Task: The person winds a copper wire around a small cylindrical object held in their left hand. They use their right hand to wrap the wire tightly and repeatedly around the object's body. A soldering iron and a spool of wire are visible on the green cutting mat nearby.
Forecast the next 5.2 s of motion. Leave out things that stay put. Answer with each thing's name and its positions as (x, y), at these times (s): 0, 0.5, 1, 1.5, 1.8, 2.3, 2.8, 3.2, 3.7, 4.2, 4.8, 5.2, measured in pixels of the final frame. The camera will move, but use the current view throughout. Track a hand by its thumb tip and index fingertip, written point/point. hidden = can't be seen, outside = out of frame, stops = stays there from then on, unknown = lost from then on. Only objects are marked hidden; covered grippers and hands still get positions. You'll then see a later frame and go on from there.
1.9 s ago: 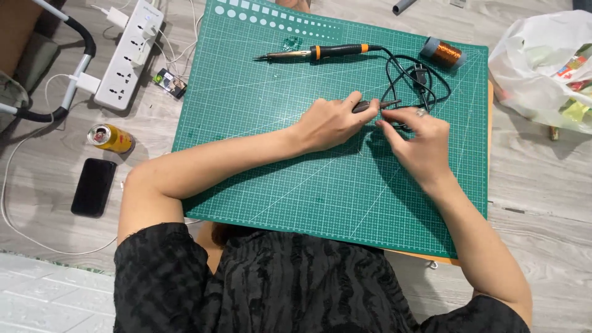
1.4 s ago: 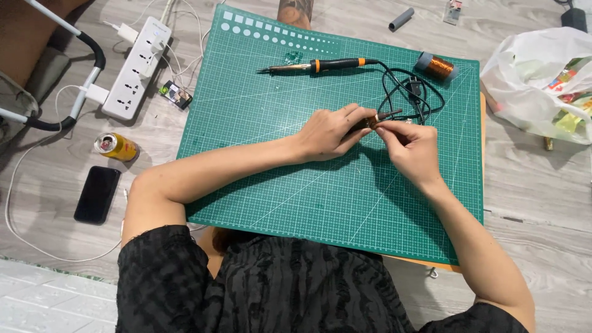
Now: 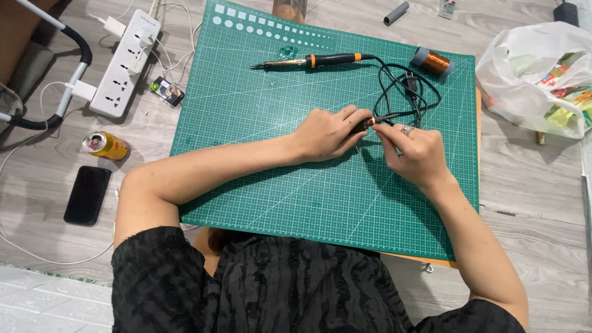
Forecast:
dark hand tool wound with copper wire: (364, 124) (362, 123) (366, 148) (366, 136) (366, 128) (365, 131) (368, 158) (366, 163) (362, 152) (368, 135) (362, 125) (363, 128)
left hand: (363, 132)/(370, 113) (363, 131)/(369, 112) (364, 152)/(375, 136) (365, 142)/(375, 123) (366, 135)/(373, 113) (367, 139)/(378, 117) (367, 162)/(382, 149) (365, 165)/(375, 154) (364, 158)/(372, 141) (366, 141)/(374, 128) (364, 130)/(372, 112) (367, 135)/(375, 115)
right hand: (382, 127)/(379, 133) (382, 126)/(376, 132) (394, 124)/(394, 129) (383, 132)/(385, 139) (390, 130)/(382, 135) (393, 136)/(383, 137) (389, 134)/(388, 134) (391, 133)/(388, 137) (402, 130)/(389, 137) (388, 134)/(380, 136) (384, 131)/(378, 133) (385, 132)/(377, 131)

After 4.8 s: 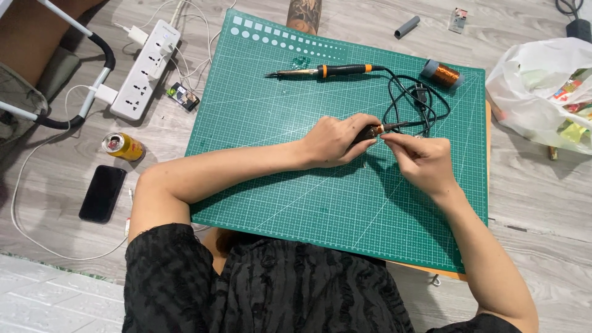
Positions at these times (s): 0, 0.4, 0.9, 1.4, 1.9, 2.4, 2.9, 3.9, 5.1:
dark hand tool wound with copper wire: (368, 133) (369, 136) (369, 138) (372, 159) (374, 148) (367, 131) (369, 139) (373, 142) (367, 134)
left hand: (370, 138)/(378, 120) (373, 142)/(381, 124) (373, 142)/(381, 126) (374, 162)/(386, 151) (371, 154)/(386, 132) (371, 138)/(378, 119) (373, 145)/(384, 127) (374, 147)/(383, 130) (373, 141)/(381, 118)
right hand: (390, 139)/(384, 141) (391, 140)/(383, 139) (388, 143)/(381, 139) (393, 143)/(388, 140) (394, 144)/(397, 145) (403, 137)/(389, 138) (400, 138)/(390, 140) (391, 139)/(392, 144) (393, 139)/(386, 139)

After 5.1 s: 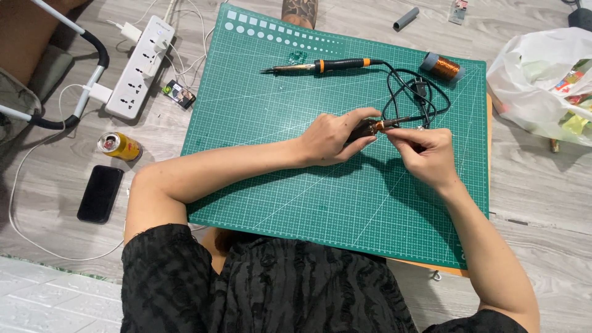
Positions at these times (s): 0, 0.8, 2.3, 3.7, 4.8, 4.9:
dark hand tool wound with copper wire: (365, 130) (372, 135) (371, 149) (368, 134) (367, 129) (366, 127)
left hand: (372, 136)/(379, 112) (373, 138)/(383, 123) (372, 154)/(388, 133) (375, 142)/(385, 125) (371, 136)/(381, 116) (371, 134)/(381, 114)
right hand: (392, 134)/(385, 134) (426, 118)/(408, 114) (400, 131)/(405, 139) (394, 135)/(384, 129) (396, 129)/(388, 134) (398, 129)/(388, 134)

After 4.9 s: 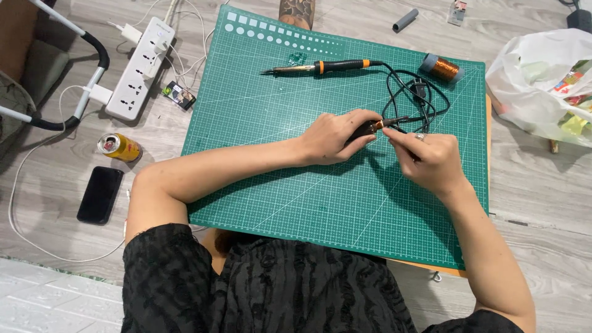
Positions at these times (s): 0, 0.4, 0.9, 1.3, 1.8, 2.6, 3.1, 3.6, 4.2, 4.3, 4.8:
dark hand tool wound with copper wire: (366, 129) (371, 149) (372, 159) (371, 152) (370, 146) (360, 172) (363, 163) (364, 137) (363, 143) (362, 147) (364, 156)
left hand: (371, 135)/(381, 116) (372, 155)/(387, 139) (372, 166)/(388, 152) (373, 157)/(387, 140) (372, 151)/(387, 133) (363, 188)/(378, 166) (369, 174)/(381, 161) (375, 146)/(380, 130) (374, 151)/(379, 134) (374, 157)/(381, 141) (372, 170)/(379, 151)
right hand: (398, 131)/(388, 136) (398, 141)/(388, 140) (397, 134)/(400, 138) (393, 142)/(397, 146) (393, 141)/(393, 144) (379, 158)/(387, 162) (384, 153)/(389, 159) (390, 140)/(392, 145) (388, 146)/(382, 142) (389, 148)/(382, 144) (386, 149)/(386, 148)

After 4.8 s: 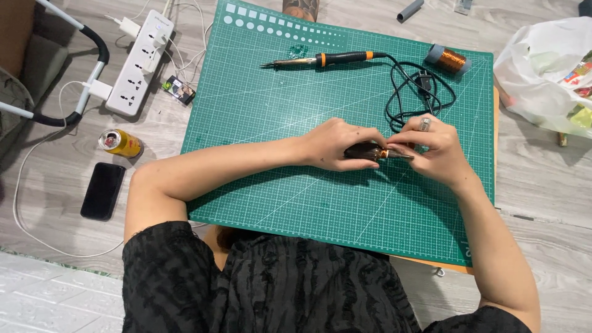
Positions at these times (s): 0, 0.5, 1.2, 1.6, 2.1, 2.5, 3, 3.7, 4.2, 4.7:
dark hand tool wound with copper wire: (367, 151) (368, 151) (368, 153) (368, 150) (369, 151) (375, 151) (361, 134) (351, 135) (350, 133) (340, 125)
left hand: (375, 165)/(383, 146) (377, 166)/(382, 143) (375, 166)/(381, 139) (378, 160)/(384, 141) (377, 162)/(383, 149) (375, 147)/(384, 156) (370, 128)/(371, 142) (368, 113)/(366, 126) (366, 105)/(363, 119) (351, 99)/(351, 106)
right hand: (389, 144)/(390, 143) (391, 144)/(397, 142) (389, 137)/(395, 142) (390, 133)/(403, 145) (394, 142)/(394, 145) (399, 144)/(400, 144) (391, 137)/(391, 140) (400, 135)/(406, 113) (403, 125)/(400, 118) (495, 98)/(478, 107)

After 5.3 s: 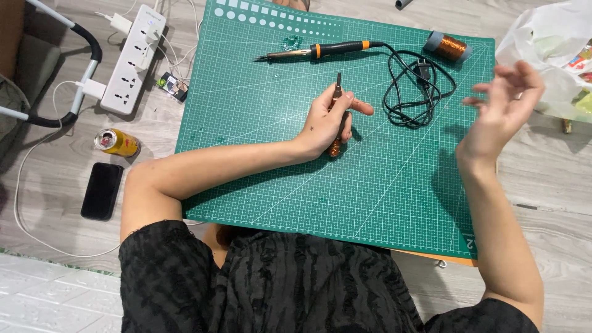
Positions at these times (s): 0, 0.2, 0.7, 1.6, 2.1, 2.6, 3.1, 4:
left hand: (351, 94)/(348, 103) (353, 94)/(351, 104) (353, 96)/(350, 110) (356, 95)/(353, 111) (354, 96)/(353, 109) (356, 95)/(356, 110) (360, 98)/(362, 114) (358, 98)/(355, 112)
right hand: (498, 80)/(519, 58) (453, 100)/(476, 72) (406, 108)/(395, 113) (390, 129)/(387, 131) (359, 134)/(363, 126) (375, 123)/(377, 116) (388, 111)/(381, 119) (380, 117)/(375, 126)

